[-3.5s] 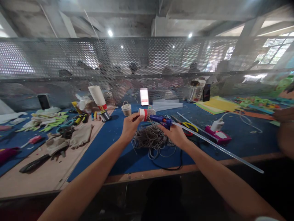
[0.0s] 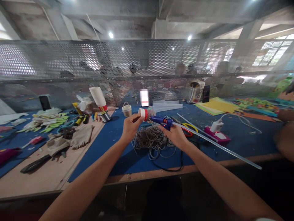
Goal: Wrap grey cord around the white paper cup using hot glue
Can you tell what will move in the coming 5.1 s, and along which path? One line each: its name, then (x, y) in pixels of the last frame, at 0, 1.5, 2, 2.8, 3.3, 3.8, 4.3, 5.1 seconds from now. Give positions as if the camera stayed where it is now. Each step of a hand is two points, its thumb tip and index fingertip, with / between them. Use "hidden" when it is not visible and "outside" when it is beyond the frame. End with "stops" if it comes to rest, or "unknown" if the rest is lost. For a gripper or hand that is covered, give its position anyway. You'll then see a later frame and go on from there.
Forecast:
white paper cup with red band, wrapped in cord: (147, 115) (149, 116) (148, 114) (149, 116) (150, 117) (149, 117) (151, 119) (151, 119)
blue hot glue gun: (163, 122) (169, 117) (181, 118) (187, 133) stops
left hand: (144, 117)/(145, 116) (148, 120)/(148, 120) (144, 118)/(146, 116) (145, 119)/(147, 117) (146, 119)/(147, 117) (146, 118)/(148, 117) (149, 120)/(150, 119) (149, 121)/(150, 120)
right hand: (160, 126)/(162, 130) (163, 122)/(167, 130) (173, 121)/(175, 125) (188, 124)/(184, 130) (178, 125)/(179, 126) (156, 121)/(155, 121) (154, 116)/(154, 116) (156, 114)/(156, 114)

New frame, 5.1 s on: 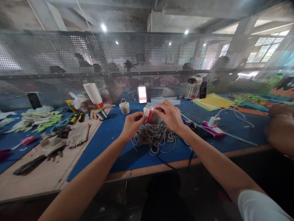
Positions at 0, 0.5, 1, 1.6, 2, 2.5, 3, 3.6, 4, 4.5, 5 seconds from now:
right hand: (155, 110)/(155, 110) (156, 109)/(156, 110) (156, 110)/(156, 110) (156, 112)/(156, 112) (155, 111)/(155, 113) (155, 117)/(156, 109) (156, 117)/(156, 111) (157, 108)/(157, 110) (157, 109)/(158, 111) (156, 111)/(156, 112) (155, 112)/(155, 113)

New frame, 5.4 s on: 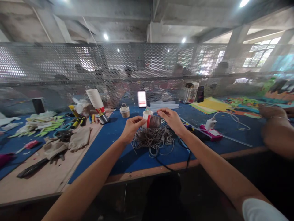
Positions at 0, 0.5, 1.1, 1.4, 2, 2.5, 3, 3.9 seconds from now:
white paper cup with red band, wrapped in cord: (151, 121) (149, 120) (149, 118) (149, 118) (149, 118) (148, 117) (147, 116) (145, 116)
blue hot glue gun: (187, 128) (187, 128) (187, 128) (187, 128) (185, 127) (164, 118) (162, 113) (158, 119)
left hand: (147, 121)/(147, 121) (146, 120)/(147, 119) (145, 118)/(145, 117) (146, 119)/(145, 117) (145, 119)/(146, 118) (145, 119)/(144, 117) (143, 117)/(144, 117) (142, 117)/(142, 116)
right hand: (159, 112)/(157, 112) (159, 119)/(159, 120) (180, 124)/(179, 124) (186, 128)/(190, 132) (186, 125)/(190, 130) (175, 116)/(172, 117) (160, 118)/(159, 118) (157, 125)/(160, 125)

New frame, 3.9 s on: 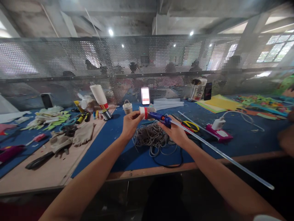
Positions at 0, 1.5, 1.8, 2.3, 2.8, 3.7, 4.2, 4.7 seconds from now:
blue hot glue gun: (161, 118) (162, 119) (163, 118) (164, 117) (165, 116) (168, 115) (168, 114) (165, 117)

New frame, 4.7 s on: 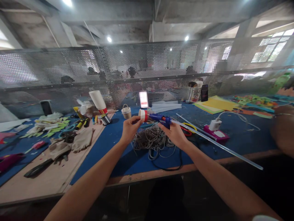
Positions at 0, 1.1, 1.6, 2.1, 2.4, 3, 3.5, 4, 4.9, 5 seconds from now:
white paper cup with red band, wrapped in cord: (146, 116) (146, 116) (148, 118) (147, 118) (147, 118) (147, 118) (147, 118) (145, 117) (151, 120) (151, 120)
blue hot glue gun: (161, 120) (157, 121) (167, 127) (175, 129) (177, 129) stops
right hand: (160, 124)/(161, 124) (160, 123)/(162, 130) (170, 123)/(172, 127) unknown

